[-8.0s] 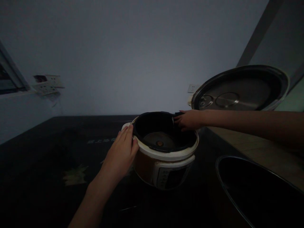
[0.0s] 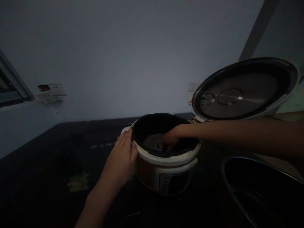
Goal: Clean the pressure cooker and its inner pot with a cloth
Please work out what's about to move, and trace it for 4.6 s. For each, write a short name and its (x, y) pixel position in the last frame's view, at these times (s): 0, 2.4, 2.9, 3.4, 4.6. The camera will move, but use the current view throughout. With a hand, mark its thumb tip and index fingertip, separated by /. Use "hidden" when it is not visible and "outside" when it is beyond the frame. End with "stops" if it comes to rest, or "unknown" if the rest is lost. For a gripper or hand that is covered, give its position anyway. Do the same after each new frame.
dark cleaning cloth: (166, 148) hidden (174, 147) hidden (204, 146)
left hand: (135, 143)/(133, 130) (134, 143)/(135, 130) (135, 143)/(135, 130) (135, 143)/(134, 130) (153, 151)/(159, 134)

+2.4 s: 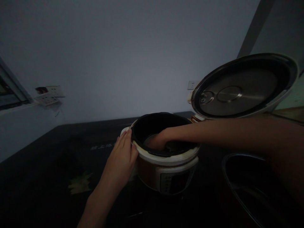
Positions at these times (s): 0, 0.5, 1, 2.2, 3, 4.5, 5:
dark cleaning cloth: hidden (175, 146) hidden (205, 145) (188, 104) (215, 110) (206, 105)
left hand: (135, 143)/(134, 130) (135, 143)/(135, 130) (135, 143)/(134, 131) (153, 152)/(159, 134) (186, 106)/(191, 100) (214, 115)/(207, 119) (207, 109)/(206, 111)

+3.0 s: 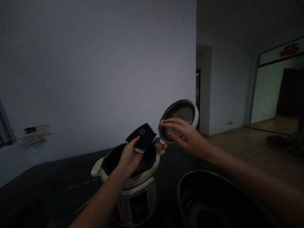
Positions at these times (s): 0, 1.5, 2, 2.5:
dark cleaning cloth: (142, 136) (173, 136) (168, 132) (180, 132)
left hand: (141, 138)/(144, 133) (172, 140)/(169, 144) (169, 135)/(169, 137) (176, 137)/(178, 131)
right hand: (170, 134)/(161, 126) (187, 119)/(192, 104) stops

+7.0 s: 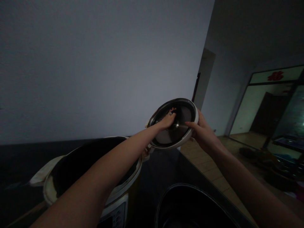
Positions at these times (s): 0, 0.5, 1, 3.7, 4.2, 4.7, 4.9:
dark cleaning cloth: hidden hidden (173, 136) (179, 132) (181, 132) (187, 107) (184, 104)
right hand: (184, 123)/(190, 106) (188, 117)/(192, 108) stops

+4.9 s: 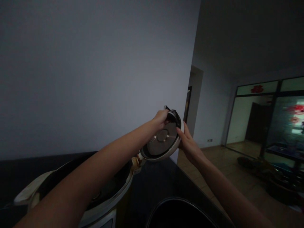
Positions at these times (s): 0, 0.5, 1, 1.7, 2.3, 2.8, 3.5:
dark cleaning cloth: (172, 116) (169, 113) (157, 106) (166, 121) (149, 133) (152, 123) (156, 120)
left hand: (169, 112)/(172, 112) (167, 111)/(170, 110) (158, 107)/(160, 101) (160, 122)/(167, 117) (145, 136)/(151, 130) (150, 130)/(159, 120) (155, 124)/(164, 119)

